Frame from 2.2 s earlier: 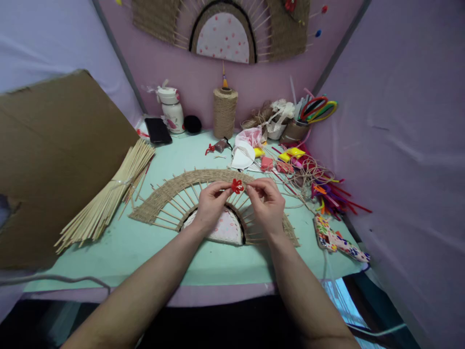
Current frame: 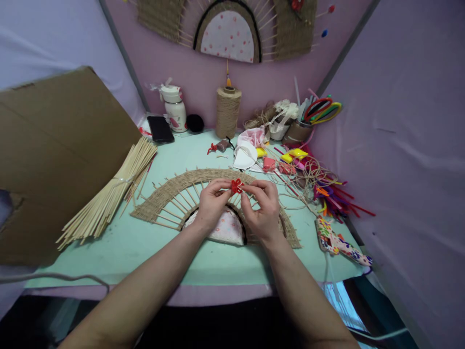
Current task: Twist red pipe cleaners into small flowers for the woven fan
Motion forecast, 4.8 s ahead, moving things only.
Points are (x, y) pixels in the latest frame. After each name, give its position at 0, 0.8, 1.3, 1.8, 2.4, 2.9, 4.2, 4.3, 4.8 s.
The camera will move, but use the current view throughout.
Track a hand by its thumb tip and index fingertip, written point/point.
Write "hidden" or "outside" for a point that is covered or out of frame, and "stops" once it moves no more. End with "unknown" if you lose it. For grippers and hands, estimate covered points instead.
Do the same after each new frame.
right hand: (246, 196)/(242, 188) (237, 198)/(233, 183) (233, 200)/(231, 184) (248, 196)/(244, 187) (250, 189)/(245, 186) (247, 195)/(242, 187) (240, 197)/(235, 186) (240, 197)/(235, 185) (242, 197)/(240, 181)

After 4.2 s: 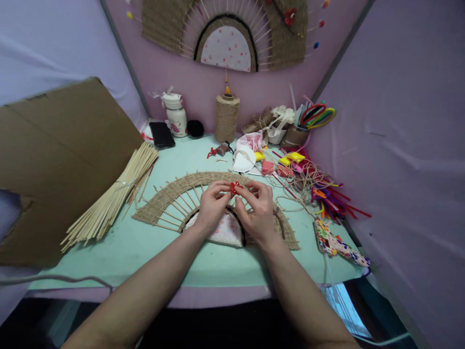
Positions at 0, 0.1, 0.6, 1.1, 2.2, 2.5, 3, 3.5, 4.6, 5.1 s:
red pipe cleaner flower: (235, 188) (235, 188) (233, 188) (232, 185) (231, 188) (234, 192) (236, 194) (230, 199) (237, 189) (235, 193)
left hand: (234, 192)/(236, 191) (234, 191)/(235, 191) (234, 189)/(236, 189) (232, 188)/(232, 184) (236, 194)/(231, 187) (239, 196)/(231, 187) (244, 205)/(243, 186) (249, 207)/(242, 205) (236, 196)/(235, 188) (235, 194)/(235, 190)
right hand: (239, 199)/(233, 188) (239, 199)/(233, 188) (241, 199)/(238, 183) (242, 191)/(239, 192) (238, 193)/(234, 190) (236, 194)/(233, 193) (239, 197)/(233, 194) (233, 206)/(229, 204) (242, 192)/(237, 193) (239, 194)/(235, 194)

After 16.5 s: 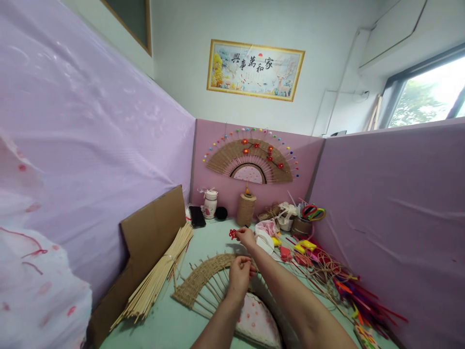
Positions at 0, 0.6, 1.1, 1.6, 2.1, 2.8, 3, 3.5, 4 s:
long red pipe cleaner: (385, 308) (385, 308) (385, 308) (385, 308) (385, 308) (381, 301) (381, 299) (421, 251) (243, 238)
left hand: (251, 260)/(251, 260) (250, 262)/(251, 261) (251, 264)/(253, 261) (254, 263)/(254, 263) (254, 252)/(256, 262) (259, 260)/(258, 265) (260, 260)/(259, 265) (263, 264)/(263, 270) (257, 261)/(261, 253)
right hand: (237, 234)/(235, 234) (236, 236)/(234, 237) (234, 235)/(236, 234) (263, 231)/(262, 233) (347, 256)/(345, 255) (392, 306)/(389, 309) (397, 307)/(396, 308) outside/(464, 286) (261, 261)/(263, 264)

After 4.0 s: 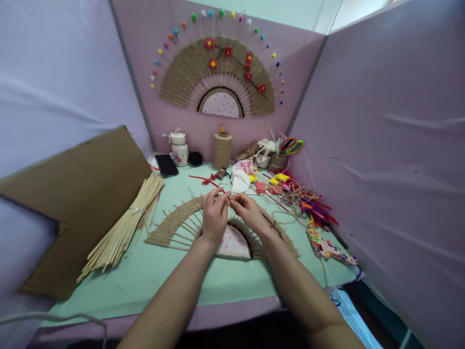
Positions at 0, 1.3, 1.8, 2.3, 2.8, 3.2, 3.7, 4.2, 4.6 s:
long red pipe cleaner: (211, 181) (203, 215) (204, 220) (204, 225) (205, 225) (207, 225) (232, 230) stops
left hand: (227, 200)/(231, 192) (237, 205)/(239, 201) (238, 205)/(240, 204) (236, 203)/(236, 204) (239, 205)/(237, 207) (242, 207)/(240, 206) (239, 210)/(240, 211) (243, 207)/(241, 212) (240, 206)/(237, 208)
right hand: (231, 199)/(234, 202) (240, 206)/(239, 205) (240, 203)/(240, 201) (240, 202)/(240, 199) (239, 203)/(239, 205) (241, 205)/(241, 206) (240, 207)/(243, 211) (239, 206)/(243, 211) (239, 203)/(240, 206)

